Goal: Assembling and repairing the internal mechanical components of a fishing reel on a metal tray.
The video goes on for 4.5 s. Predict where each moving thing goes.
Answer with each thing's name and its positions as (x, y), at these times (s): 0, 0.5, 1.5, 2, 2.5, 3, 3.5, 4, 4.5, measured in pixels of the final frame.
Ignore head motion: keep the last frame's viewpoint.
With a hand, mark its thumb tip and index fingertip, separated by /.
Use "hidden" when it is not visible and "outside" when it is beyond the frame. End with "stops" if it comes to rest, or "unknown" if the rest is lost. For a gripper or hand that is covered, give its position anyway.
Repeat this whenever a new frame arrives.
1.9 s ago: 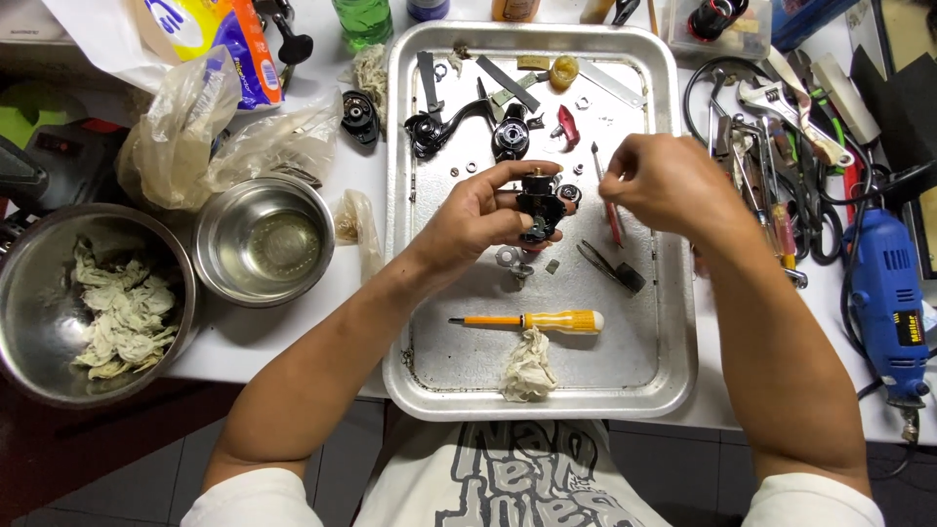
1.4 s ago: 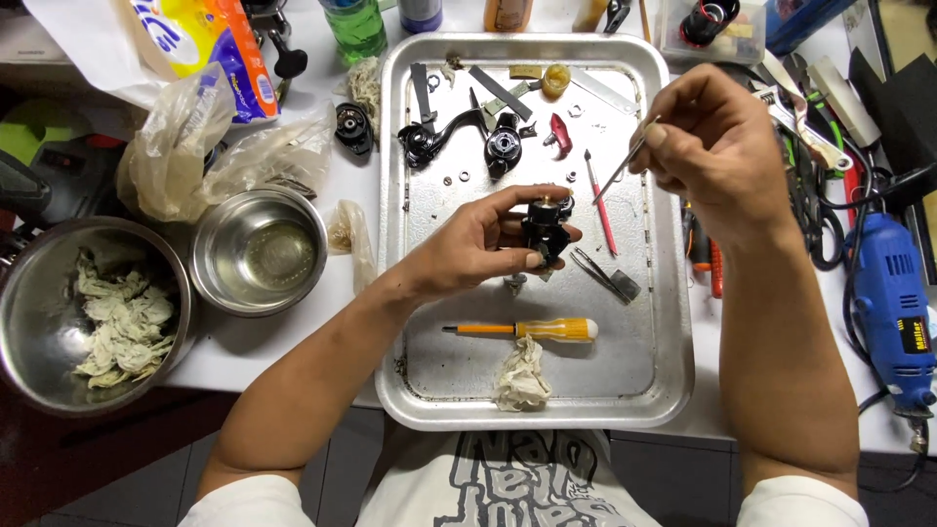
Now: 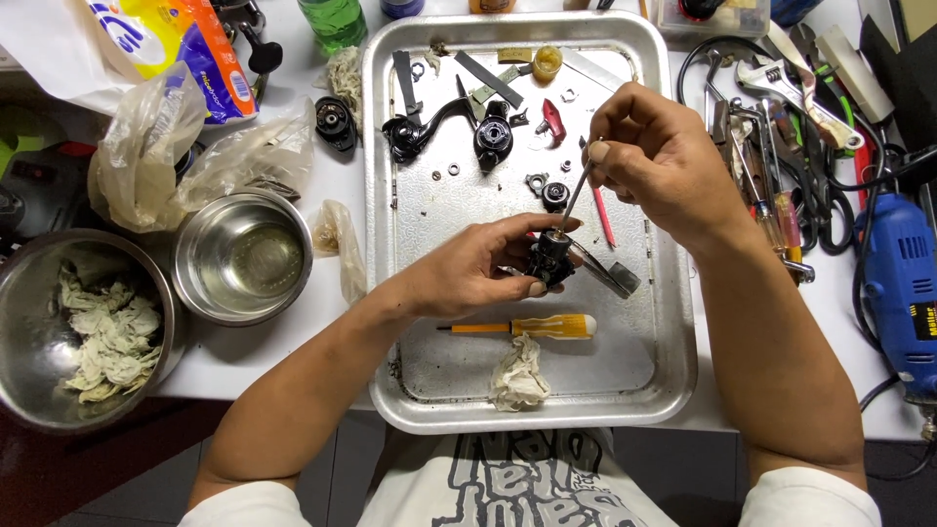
thin steel reel shaft: (580, 186) (569, 197) (568, 184) (567, 184) (563, 181) (560, 181) (559, 179) (557, 189) (552, 204)
right hand: (590, 153)/(598, 146) (577, 158)/(573, 164) (557, 213)/(566, 144) (604, 157)/(597, 138) (564, 218)/(558, 148) (587, 140)/(585, 146) (582, 147)/(569, 116) (566, 160)/(553, 157) (560, 179)/(550, 179)

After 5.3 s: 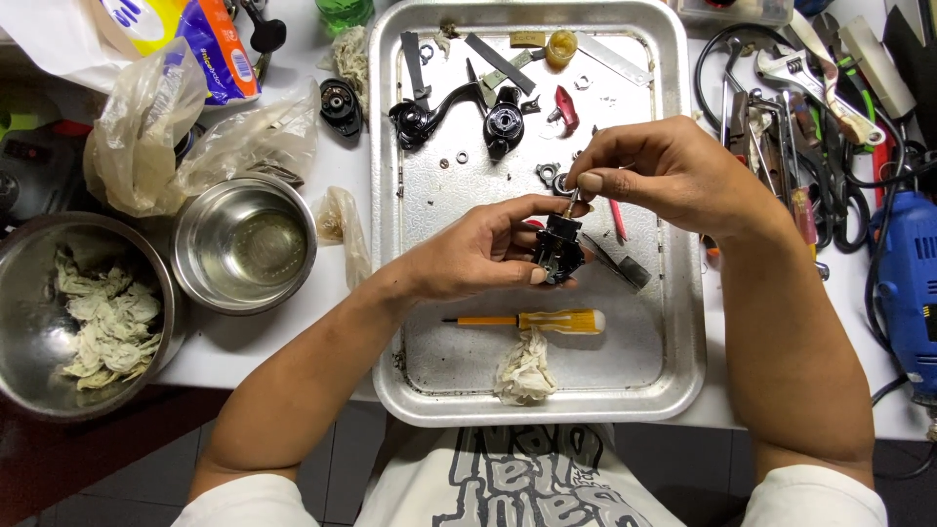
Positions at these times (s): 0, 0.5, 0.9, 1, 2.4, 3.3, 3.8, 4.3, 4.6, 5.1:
black fishing reel body: (558, 249) (556, 248) (556, 244) (556, 245) (536, 170) (578, 221) (578, 226) (579, 222) (554, 184) (526, 144)
thin steel reel shaft: (571, 206) (567, 207) (566, 203) (566, 204) (494, 152) (524, 220) (529, 228) (530, 226) (503, 191) (480, 163)
left hand: (543, 277)/(579, 211) (540, 271)/(575, 206) (535, 275)/(577, 207) (536, 275)/(577, 206) (488, 169)/(507, 142) (553, 241)/(552, 200) (548, 250)/(550, 208) (549, 246)/(551, 205) (519, 203)/(513, 170) (500, 172)/(486, 144)
right hand: (583, 186)/(568, 188) (579, 183)/(562, 183) (572, 179)/(560, 175) (571, 180)/(560, 176) (519, 198)/(555, 139) (570, 239)/(582, 182) (590, 247)/(580, 182) (598, 238)/(586, 172) (638, 177)/(635, 164) (614, 147)/(627, 131)

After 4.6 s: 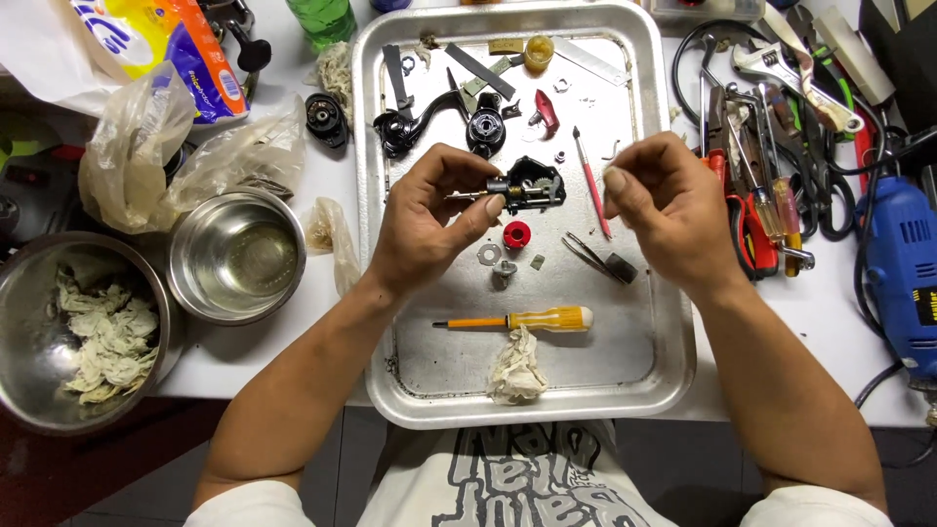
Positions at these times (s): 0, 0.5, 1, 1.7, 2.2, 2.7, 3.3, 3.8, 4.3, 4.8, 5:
black fishing reel body: (529, 184) (498, 147) (499, 154) (492, 150) (493, 149) (494, 147) (501, 154) stops
thin steel reel shaft: (480, 193) (455, 167) (455, 173) (448, 168) (448, 170) (449, 169) (460, 174) stops
small red-handled brush: (591, 183) (591, 183) (611, 195) outside outside outside (523, 109) (520, 112) (501, 136) (478, 158) (490, 150)
left hand: (496, 204)/(489, 173) (474, 175)/(460, 148) (475, 182)/(463, 155) (469, 178)/(458, 153) (472, 178)/(458, 153) (472, 178)/(458, 155) (481, 180)/(468, 159) stops
right hand: (611, 174)/(609, 162) (590, 146)/(603, 131) (612, 150)/(625, 145) outside (546, 10)/(542, 16) (546, 14)/(543, 17) (578, 120)/(561, 122) (580, 119)/(562, 123) (563, 141)/(550, 141) (545, 158)/(536, 155) (544, 159)/(533, 156)

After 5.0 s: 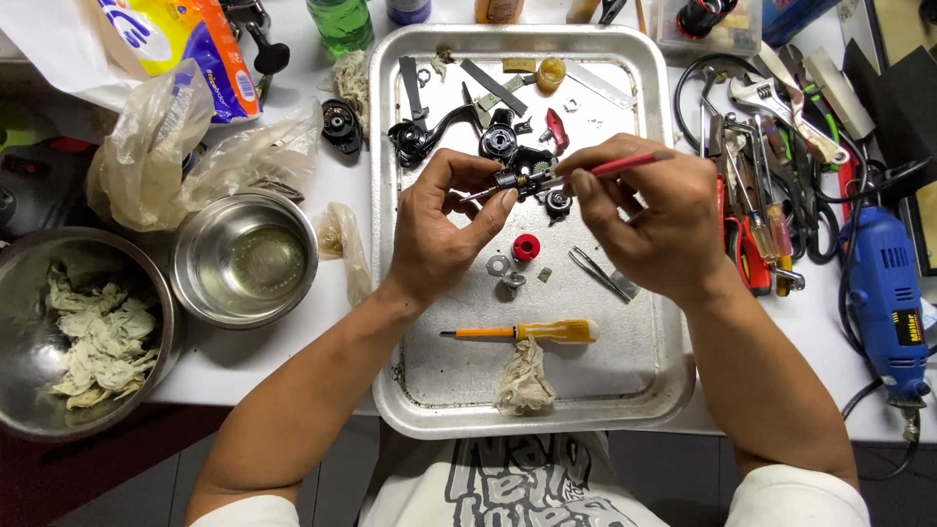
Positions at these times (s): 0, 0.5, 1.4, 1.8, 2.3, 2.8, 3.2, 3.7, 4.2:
black fishing reel body: (529, 173) (530, 174) (531, 174) (533, 174) (534, 176) (534, 176) (535, 177) (542, 183) (543, 187)
small red-handled brush: (611, 167) (630, 162) (641, 149) (608, 167) (617, 164) (628, 160) (628, 157) (641, 149) (673, 139)
right hand: (575, 175)/(561, 172) (593, 162)/(580, 160) (609, 153)/(591, 155) (581, 170)/(571, 167) (583, 172)/(567, 170) (595, 161)/(584, 163) (595, 161)/(584, 166) (607, 156)/(592, 155) (636, 132)/(618, 121)

